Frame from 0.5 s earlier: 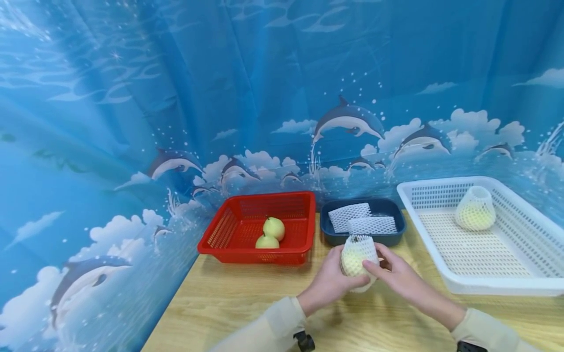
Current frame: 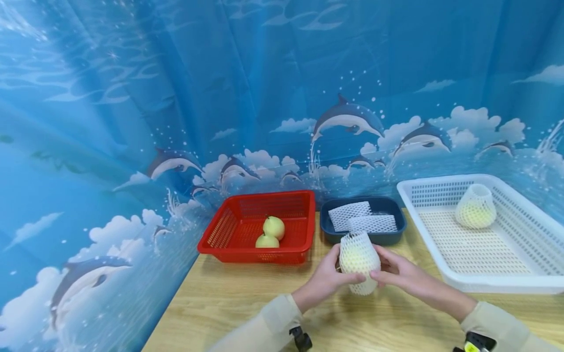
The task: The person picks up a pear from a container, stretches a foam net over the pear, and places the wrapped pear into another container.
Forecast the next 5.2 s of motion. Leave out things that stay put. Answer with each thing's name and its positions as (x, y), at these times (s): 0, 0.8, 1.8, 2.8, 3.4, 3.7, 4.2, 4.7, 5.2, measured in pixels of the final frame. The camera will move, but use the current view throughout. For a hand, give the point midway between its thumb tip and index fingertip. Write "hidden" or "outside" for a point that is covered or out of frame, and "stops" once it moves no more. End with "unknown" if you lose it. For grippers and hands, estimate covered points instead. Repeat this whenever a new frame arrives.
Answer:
yellow pear in white foam net: (360, 262) (362, 258) (363, 264) (362, 261) (367, 265) (371, 264) (386, 262) (417, 234) (450, 203)
left hand: (358, 260) (363, 252) (355, 257) (363, 260) (368, 266) (368, 264) (382, 261) (405, 264) (436, 262)
right hand: (369, 255) (367, 254) (367, 259) (367, 255) (363, 259) (367, 261) (381, 254) (412, 224) (443, 194)

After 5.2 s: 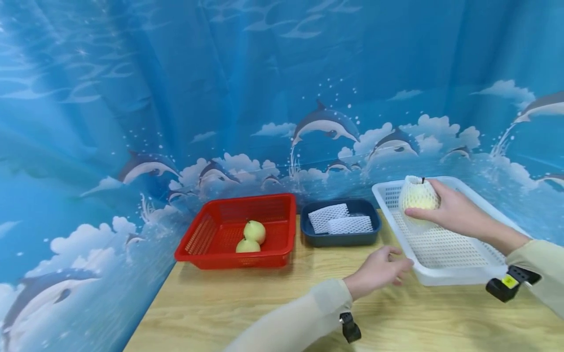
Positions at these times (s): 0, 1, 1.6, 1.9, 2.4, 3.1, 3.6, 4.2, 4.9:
yellow pear in white foam net: (420, 201) (409, 200) (403, 211) (401, 212) (405, 217) stops
left hand: (408, 258) (415, 260) (416, 262) (415, 260) (413, 259) (415, 261) (403, 269) (346, 269) (251, 244)
right hand: (413, 195) (404, 197) (401, 210) (398, 210) (397, 207) (393, 232) (386, 247) (371, 265) (354, 279)

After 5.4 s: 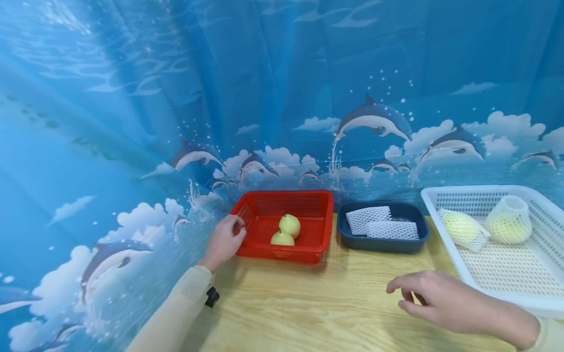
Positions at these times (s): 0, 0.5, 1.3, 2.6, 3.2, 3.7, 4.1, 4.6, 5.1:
yellow pear: (290, 226) (290, 226) (290, 226) (289, 226) (298, 231) (303, 234) (303, 233) (306, 228) (320, 225)
left hand: (243, 228) (226, 225) (223, 232) stops
right hand: (389, 300) (380, 297) (309, 238) (282, 220) (291, 233) (298, 238) (298, 239) (300, 234) (317, 231)

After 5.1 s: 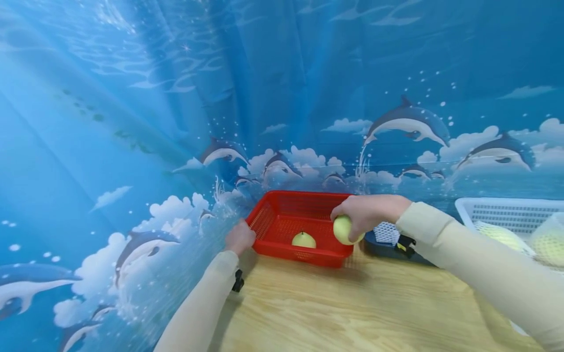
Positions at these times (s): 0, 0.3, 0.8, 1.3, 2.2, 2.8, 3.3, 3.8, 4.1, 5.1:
yellow pear: (347, 230) (368, 247) (397, 279) (404, 289) stops
white foam net sleeve: (424, 239) (424, 239) (424, 239) (424, 239) (424, 239) (424, 239) (424, 239) (424, 240) (419, 233) (416, 280)
left hand: (247, 230) (246, 230) (245, 228) (249, 223) (322, 225) (355, 247) (361, 255) (362, 259) (362, 258) (399, 246)
right hand: (342, 236) (365, 253) (393, 282) (399, 289) (407, 281) (410, 240) (421, 232) (434, 236) (427, 229) (395, 256)

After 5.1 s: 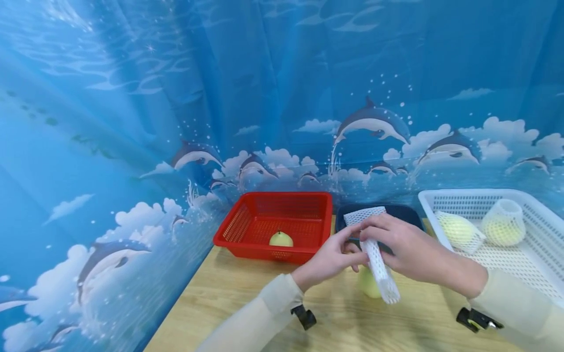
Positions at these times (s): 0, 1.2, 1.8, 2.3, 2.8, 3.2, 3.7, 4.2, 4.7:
white foam net sleeve: (379, 268) (377, 256) (377, 265) (375, 275) (375, 279) (373, 277) (375, 276) (376, 278) (379, 270)
left hand: (368, 239) (364, 251) (358, 260) (354, 270) (352, 272) (350, 273) (367, 277) (373, 285) (375, 276)
right hand: (365, 247) (382, 233) (386, 249) (386, 262) (389, 271) (392, 272) (381, 278) (380, 280) (382, 273)

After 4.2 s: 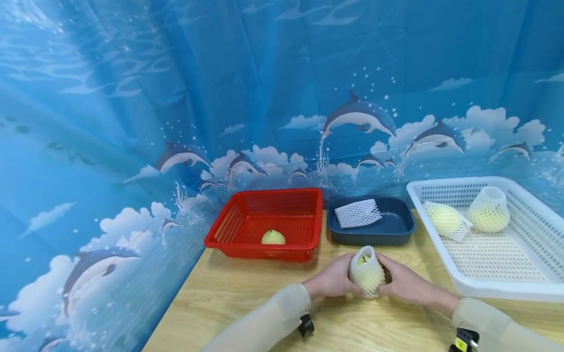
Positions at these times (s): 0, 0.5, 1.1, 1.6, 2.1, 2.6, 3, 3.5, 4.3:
yellow pear: (368, 274) (369, 266) (368, 262) (367, 265) (372, 261) (368, 260) (370, 265) (375, 261) (369, 261)
white foam net sleeve: (368, 271) (369, 263) (367, 260) (365, 262) (370, 257) (368, 255) (369, 262) (375, 258) (369, 259)
left hand: (364, 277) (366, 269) (373, 265) (368, 269) (366, 263) stops
right hand: (371, 272) (373, 265) (372, 263) (378, 259) (375, 257) (373, 258) (379, 256) (378, 254) (374, 256)

